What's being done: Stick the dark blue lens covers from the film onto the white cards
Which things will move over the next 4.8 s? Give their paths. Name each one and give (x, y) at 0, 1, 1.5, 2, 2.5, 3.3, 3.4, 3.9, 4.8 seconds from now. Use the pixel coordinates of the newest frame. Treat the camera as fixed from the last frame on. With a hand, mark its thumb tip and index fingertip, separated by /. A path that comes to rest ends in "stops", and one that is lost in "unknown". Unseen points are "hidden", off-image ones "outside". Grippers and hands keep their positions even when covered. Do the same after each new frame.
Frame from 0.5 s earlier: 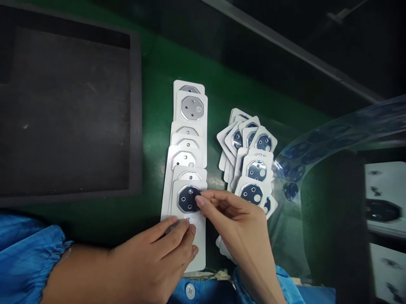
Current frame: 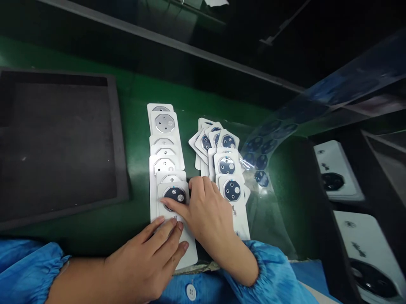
dark blue lens cover: (174, 197) (228, 186) stops
dark blue lens cover: hidden hidden (266, 177) (316, 206) (324, 218) (178, 203) stops
clear film strip of lens covers: (311, 97) (311, 97) outside (282, 142) stops
left hand: (178, 267)/(187, 242) (182, 276)/(188, 246) (181, 278)/(187, 243) (180, 280)/(187, 243) (180, 277)/(188, 242) (178, 267)/(188, 238) stops
right hand: (164, 196)/(192, 193) (284, 174)/(285, 155) (264, 177)/(261, 174) (322, 201)/(308, 197) (294, 211)/(290, 206) (182, 201)/(186, 197) stops

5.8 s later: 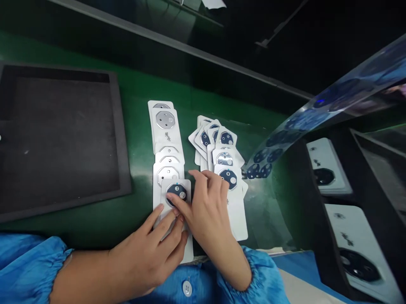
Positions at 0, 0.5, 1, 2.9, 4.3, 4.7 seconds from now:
dark blue lens cover: (176, 195) (201, 188) (235, 183) stops
white card: (177, 220) (200, 212) (235, 205) stops
left hand: (178, 262)/(188, 235) (176, 262)/(201, 239) (186, 268)/(188, 238) (181, 271)/(189, 236) (178, 263)/(190, 232) (179, 260)/(189, 231)
right hand: (175, 189)/(193, 175) (212, 182)/(222, 180) (300, 175)/(310, 157) unknown

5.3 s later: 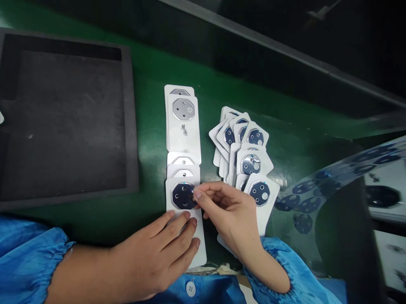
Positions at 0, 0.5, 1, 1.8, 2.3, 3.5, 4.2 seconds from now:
dark blue lens cover: (185, 196) (183, 196) (183, 194) (185, 194) (269, 192) stops
white card: (186, 222) (186, 222) (186, 222) (191, 223) (259, 216) stops
left hand: (184, 269)/(200, 239) (184, 268)/(199, 240) (183, 270)/(198, 242) (180, 278)/(206, 249) (181, 272)/(198, 235) (176, 268)/(198, 238) (174, 264)/(198, 239)
right hand: (194, 191)/(194, 194) (191, 192)/(191, 193) (176, 193)/(201, 187) (198, 193)/(206, 199) (300, 187)/(309, 176) (271, 196)/(282, 168) (292, 192)/(298, 192)

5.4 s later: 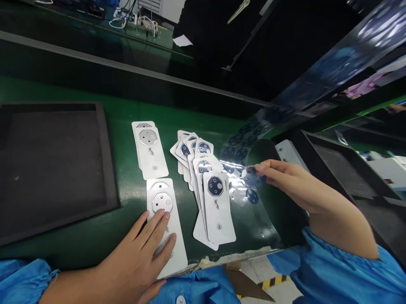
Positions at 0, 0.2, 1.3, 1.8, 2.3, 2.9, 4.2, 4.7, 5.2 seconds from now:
dark blue lens cover: hidden (229, 176) (166, 204) (166, 205) (166, 205) (165, 205) (214, 176) (222, 183) (222, 183)
white card: (167, 231) (167, 231) (167, 231) (167, 231) (167, 231) (167, 231) (211, 201) (220, 204) (220, 204)
clear film strip of lens covers: (301, 93) (301, 93) (301, 93) (301, 93) (301, 93) (301, 93) (301, 93) (301, 93) (345, 65)

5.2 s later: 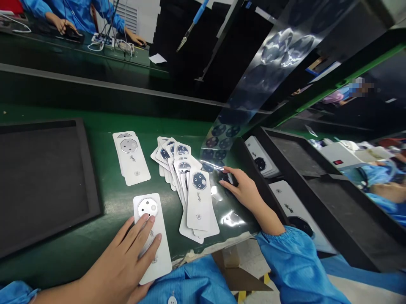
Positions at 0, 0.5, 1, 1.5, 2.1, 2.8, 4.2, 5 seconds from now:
dark blue lens cover: (228, 177) (227, 178) (244, 164) (237, 169) (192, 177) (138, 220) stops
left hand: (144, 273)/(162, 239) (146, 275)/(162, 238) (148, 277)/(163, 238) (161, 281)/(163, 239) (160, 283)/(163, 238) (156, 272)/(157, 240) (156, 269)/(156, 247) (156, 269)/(156, 248)
right hand: (220, 180)/(221, 170) (222, 181)/(226, 177) (231, 161)/(231, 160) (225, 170)/(230, 160) (210, 176)/(200, 168) (138, 217)/(139, 202) (144, 219)/(138, 197) (139, 218)/(134, 201)

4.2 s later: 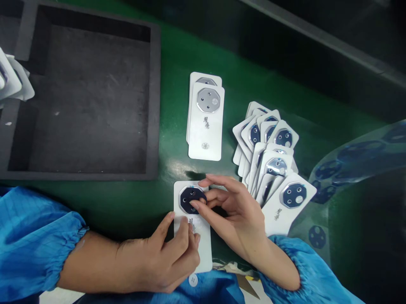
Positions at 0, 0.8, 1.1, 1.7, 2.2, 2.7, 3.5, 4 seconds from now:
dark blue lens cover: (193, 200) (189, 199) (191, 198) (193, 198) (227, 204) (321, 189) (300, 183) (273, 174)
white card: (193, 226) (192, 226) (191, 225) (190, 225) (207, 232) (287, 210) (268, 202) (248, 194)
pile of white cards with blue lens covers: (270, 165) (270, 165) (270, 165) (270, 165) (270, 165) (270, 165) (269, 172) (249, 169)
left hand: (191, 256)/(198, 238) (191, 257)/(198, 238) (189, 257)/(198, 240) (189, 264)/(198, 238) (180, 262)/(213, 242) (176, 249)/(213, 242) (275, 258)/(314, 232) (259, 218)/(274, 192)
right hand: (197, 203)/(205, 178) (191, 200)/(192, 178) (187, 193)/(194, 165) (208, 186)/(207, 160) (210, 204)/(229, 191) (314, 185)/(306, 166) (272, 106)/(277, 93) (278, 99)/(280, 99)

